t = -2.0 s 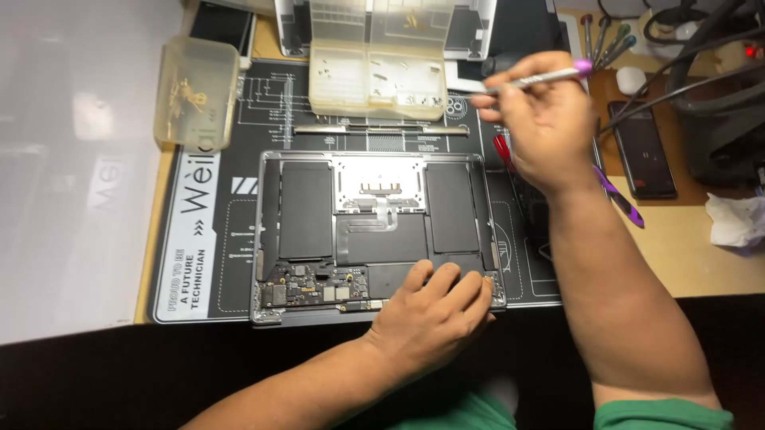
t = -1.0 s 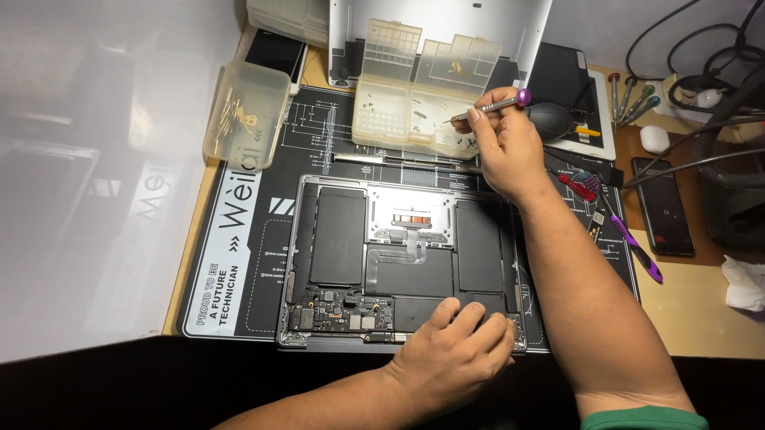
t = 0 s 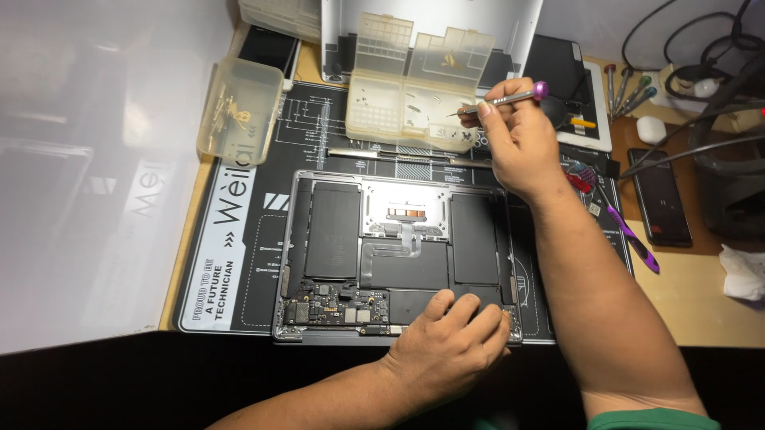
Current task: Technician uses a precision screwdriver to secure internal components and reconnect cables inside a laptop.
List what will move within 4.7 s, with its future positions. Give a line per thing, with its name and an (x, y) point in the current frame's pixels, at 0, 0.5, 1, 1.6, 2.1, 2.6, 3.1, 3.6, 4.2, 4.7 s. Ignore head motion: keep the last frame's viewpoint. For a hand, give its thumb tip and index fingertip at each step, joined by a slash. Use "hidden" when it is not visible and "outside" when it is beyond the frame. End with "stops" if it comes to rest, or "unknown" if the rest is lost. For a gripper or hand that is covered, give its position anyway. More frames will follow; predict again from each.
silver precision screwdriver with purple cap: (498, 102) (598, 310) (576, 332) (575, 331) (574, 338) (574, 341) (597, 341) (586, 344) (578, 344) (577, 346)
left hand: (507, 339)/(502, 315) (516, 342)/(502, 314) (515, 330)/(505, 315) (496, 322)/(506, 315) (494, 324)/(508, 312) (503, 323)/(508, 312) (492, 322)/(505, 311) (495, 321)/(506, 312) (501, 320)/(505, 313) (501, 318)/(504, 313)
right hand: (485, 108)/(488, 102) (581, 309)/(584, 304) (560, 330)/(561, 328) (559, 330)/(560, 326) (556, 337)/(558, 331) (557, 338)/(558, 334) (580, 337)/(584, 332) (565, 340)/(569, 334) (559, 341)/(564, 336) (554, 344)/(558, 338)

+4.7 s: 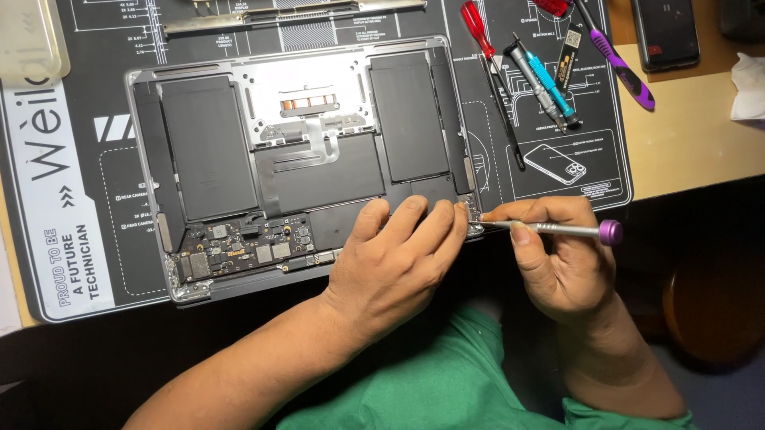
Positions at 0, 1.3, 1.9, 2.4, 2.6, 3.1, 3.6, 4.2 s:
silver precision screwdriver with purple cap: (549, 227) (545, 229) (533, 226) (538, 226) (538, 226) (538, 231) stops
right hand: (520, 230)/(526, 221) (517, 233)/(518, 222) (500, 233)/(505, 209) (508, 232)/(510, 211) (508, 232)/(509, 209) (508, 237)/(508, 211) (505, 241)/(510, 221) (507, 238)/(512, 219)

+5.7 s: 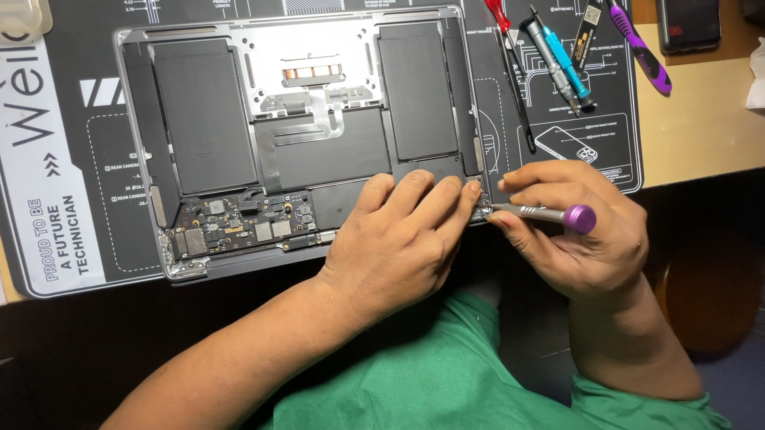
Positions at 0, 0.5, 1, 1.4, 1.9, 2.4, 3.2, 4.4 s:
silver precision screwdriver with purple cap: (540, 213) (536, 196) (538, 194) (534, 194) (531, 197) (533, 193) (603, 199) outside
left hand: (465, 211)/(472, 184) (464, 212)/(472, 180) (465, 212)/(472, 183) (465, 212)/(472, 180) (465, 211)/(470, 182) (463, 211)/(471, 182) (457, 204)/(462, 193) (437, 218)/(451, 195)
right hand: (492, 215)/(515, 204) (510, 220)/(590, 182) (529, 206)/(593, 176) (500, 218)/(581, 179) (525, 204)/(566, 179) (524, 198)/(571, 177) (567, 199)/(619, 171) outside

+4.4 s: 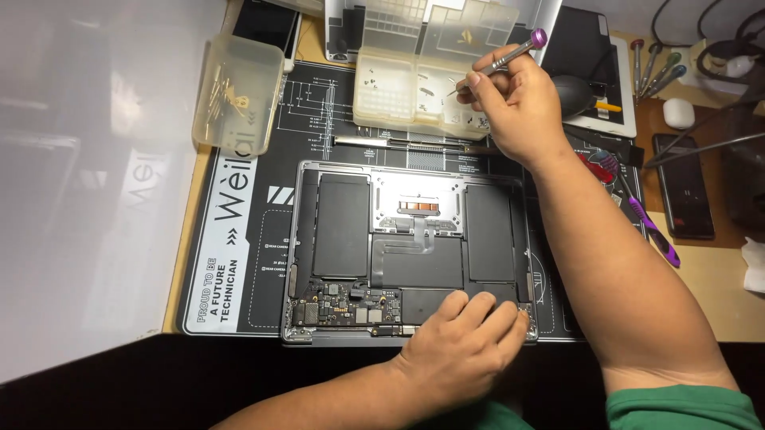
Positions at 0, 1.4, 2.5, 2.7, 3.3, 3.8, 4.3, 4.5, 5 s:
silver precision screwdriver with purple cap: (497, 64) (625, 300) (595, 331) (596, 331) (604, 333) (601, 336) (602, 343) stops
left hand: (507, 332)/(517, 315) (523, 320)/(520, 315) (521, 323)/(522, 313) (521, 323)/(520, 312) (522, 315)/(520, 317) (512, 315)/(506, 331) (526, 320)/(497, 336) stops
right hand: (473, 77)/(479, 70) (590, 296)/(591, 285) (563, 321)/(560, 309) (563, 320)/(560, 308) (573, 332)/(572, 321) (568, 335)/(568, 322) (567, 341)/(571, 331) (566, 342)/(569, 330) (563, 344)/(565, 331)

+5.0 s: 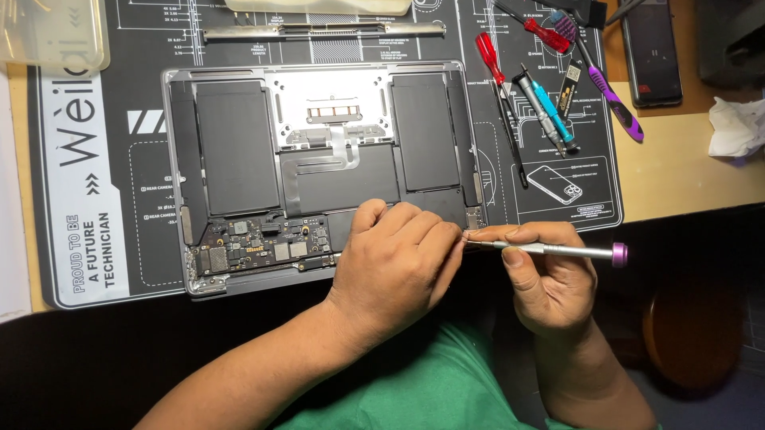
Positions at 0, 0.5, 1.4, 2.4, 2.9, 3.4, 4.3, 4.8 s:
silver precision screwdriver with purple cap: (546, 248) (544, 246) (546, 246) (547, 227) (538, 226) (530, 199) (525, 206) (526, 204)
left hand: (461, 232)/(440, 250) (459, 230)/(437, 252) (462, 231)/(441, 246) (452, 243)/(468, 223) (453, 241)/(468, 222) (452, 243)/(463, 226) (456, 244)/(471, 221) (460, 241)/(472, 220)
right hand: (511, 251)/(512, 237) (507, 246)/(509, 235) (509, 247)/(512, 236) (512, 228)/(514, 214) (508, 230)/(551, 210) (488, 216)/(570, 177) (529, 220)/(568, 196) (523, 215)/(572, 190)

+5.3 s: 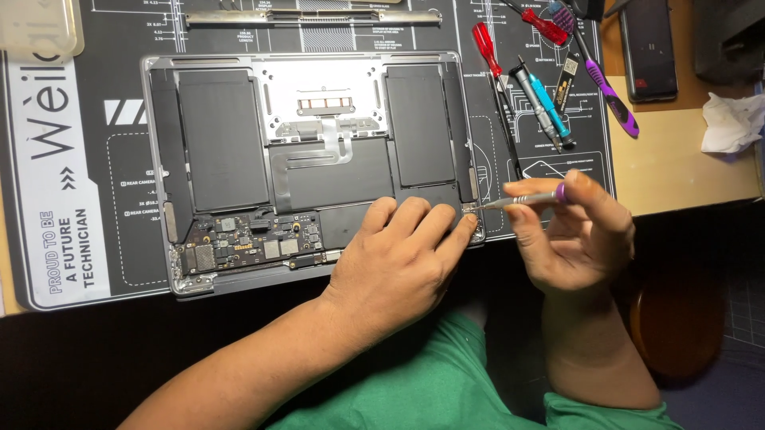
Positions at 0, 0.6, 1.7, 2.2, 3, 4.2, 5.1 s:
silver precision screwdriver with purple cap: (524, 199) outside outside (573, 94) (541, 190) (550, 205) (540, 217)
left hand: (454, 240)/(469, 216) (450, 251)/(466, 223) (443, 246)/(460, 224) (448, 253)/(447, 239) (445, 220)/(453, 211) (448, 223)/(454, 214) (452, 242)/(472, 220)
right hand: (512, 208)/(570, 184) outside outside (533, 95)/(536, 89) (515, 191)/(511, 190) (518, 206)/(517, 206) (506, 214)/(508, 210)

